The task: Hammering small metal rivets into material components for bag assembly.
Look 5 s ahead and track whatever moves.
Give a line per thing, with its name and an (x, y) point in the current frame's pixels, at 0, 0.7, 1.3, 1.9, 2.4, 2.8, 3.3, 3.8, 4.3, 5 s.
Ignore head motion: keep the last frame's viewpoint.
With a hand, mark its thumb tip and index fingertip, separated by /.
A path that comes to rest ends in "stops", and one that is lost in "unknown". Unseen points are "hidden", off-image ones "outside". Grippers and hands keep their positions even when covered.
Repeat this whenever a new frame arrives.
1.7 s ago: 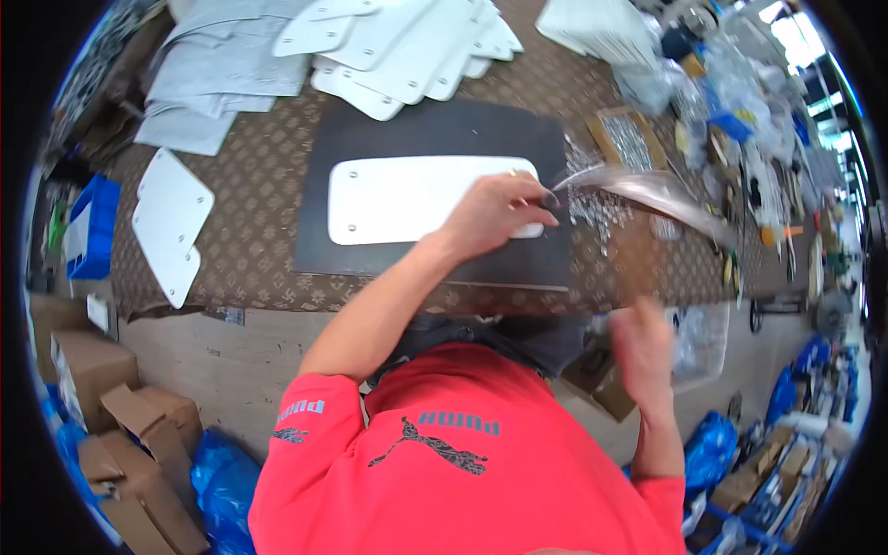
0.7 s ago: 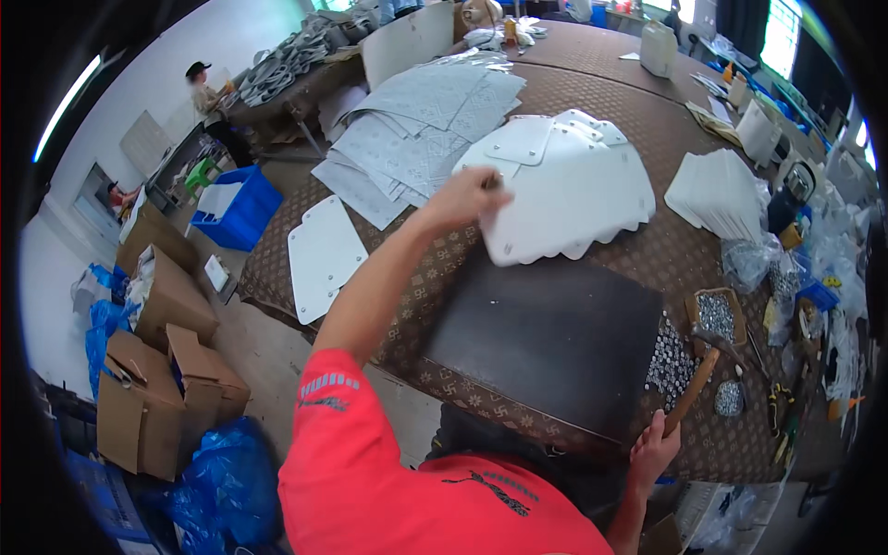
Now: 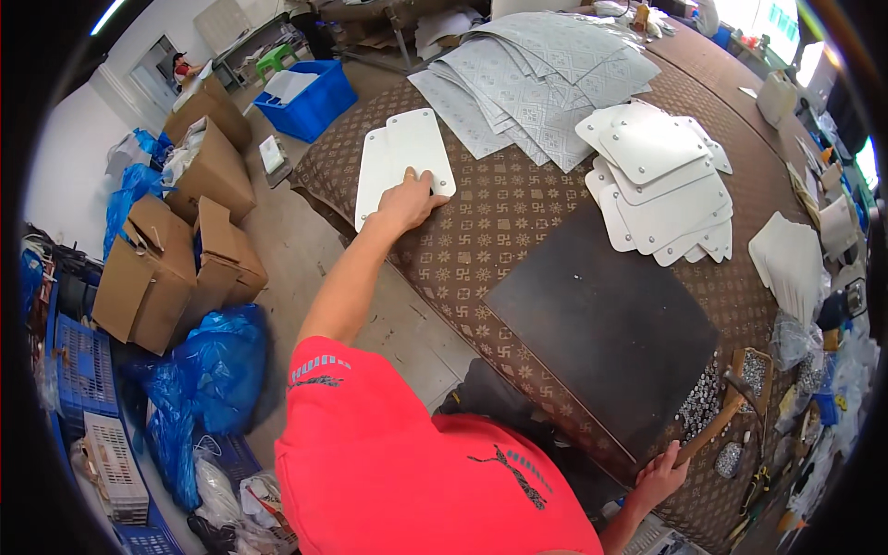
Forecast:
wooden-handled hammer: (716, 423) (710, 436) (708, 429) (712, 430) (679, 368) (809, 341) (681, 317) (800, 409) (722, 379) hidden
metal rivet punch: hidden hidden (494, 258) (568, 328) (586, 237) (596, 241) (585, 246) (569, 274) (599, 272) (693, 337)
white riveted panel: (419, 153) (524, 107) (588, 355) (611, 322) stops
left hand: (437, 199)/(425, 184) (418, 121)/(426, 101) (508, 279)/(522, 259) (578, 335)/(580, 307) (594, 245)/(600, 231) (599, 256)/(601, 248) (594, 257)/(599, 249) (571, 292)/(578, 280) (607, 293)/(614, 281) (691, 349)/(694, 345)
right hand: (680, 442)/(670, 456) (673, 448)/(666, 456) (670, 444)/(661, 453) (672, 447)/(664, 461) (641, 409)/(637, 427) (741, 380)/(721, 398) (649, 380)/(643, 398) (726, 428)/(707, 453) (676, 434)/(660, 453) unknown

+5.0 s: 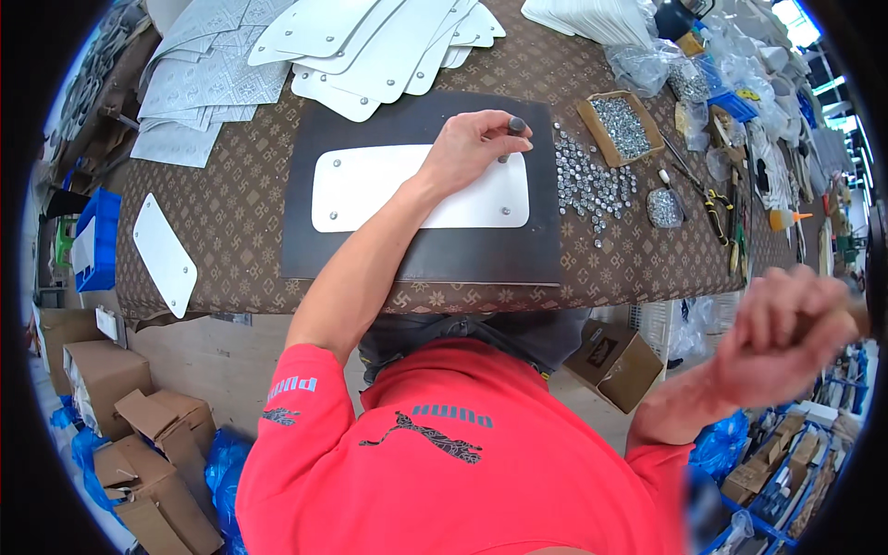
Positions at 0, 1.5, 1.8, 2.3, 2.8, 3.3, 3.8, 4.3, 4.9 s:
wooden-handled hammer: (853, 319) (616, 218) (612, 197) (610, 203) (618, 207) (616, 200) (628, 209) (624, 213) (487, 150)
metal rivet punch: (513, 132) (368, 169) (328, 303) (193, 120) (185, 225) (185, 329) (186, 220) (456, 242) (320, 180)
white riveted panel: (413, 186) (420, 188) (409, 217) (324, 8) stops
white riveted panel: (164, 255) (164, 255) (164, 255) (164, 255) (150, 241) (177, 269) (251, 171) (412, 217) (416, 223)
left hand: (520, 144)/(522, 138) (395, 169)/(385, 151) (342, 298)/(334, 264) (215, 89)/(203, 90) (191, 218)/(181, 201) (191, 306)/(182, 300) (200, 162)/(189, 150) (464, 246)/(463, 231) (331, 185)/(328, 169)
right hand: (840, 328)/(809, 314) (609, 274)/(611, 298) (598, 251)/(600, 273) (594, 247)/(594, 269) (601, 246)/(599, 267) (599, 239)/(599, 262) (604, 248)/(602, 270) (597, 254)/(597, 272) (515, 231)/(527, 246)

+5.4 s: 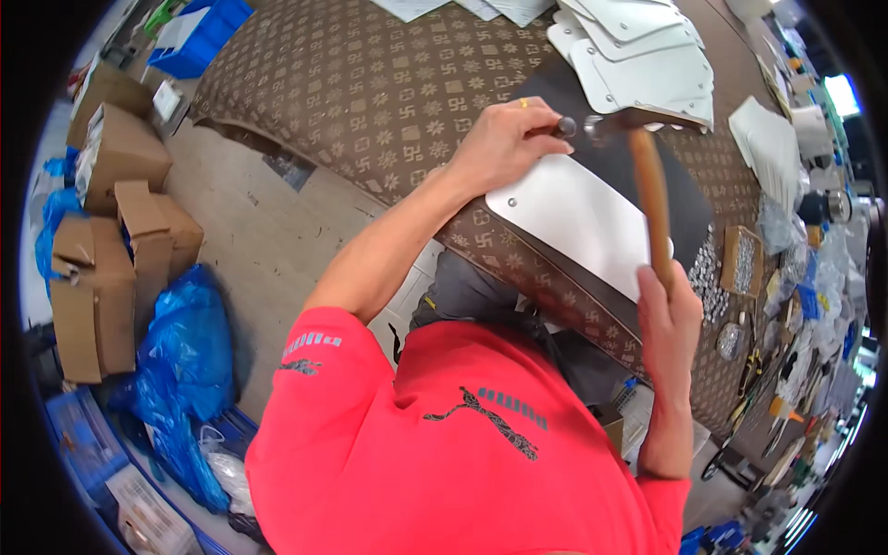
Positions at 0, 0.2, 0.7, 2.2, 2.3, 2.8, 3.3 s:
wooden-handled hammer: (651, 191) (722, 223) hidden (715, 316) (727, 345) (772, 509) (694, 397)
metal rivet punch: (561, 129) (539, 130) (529, 163) (680, 227) (680, 231) (661, 278) (679, 289)
left hand: (552, 136)/(555, 124) (551, 143)/(555, 122) (522, 186)/(530, 169) (675, 241)/(683, 230) (680, 250)/(689, 237) (653, 289)/(663, 279) (675, 305)/(685, 293)
right hand: (643, 270)/(646, 283) (670, 300)/(664, 310) (811, 405)/(788, 392) (676, 367)/(668, 379) (680, 383)/(668, 395) (720, 466)/(720, 463) (650, 426)/(632, 439)

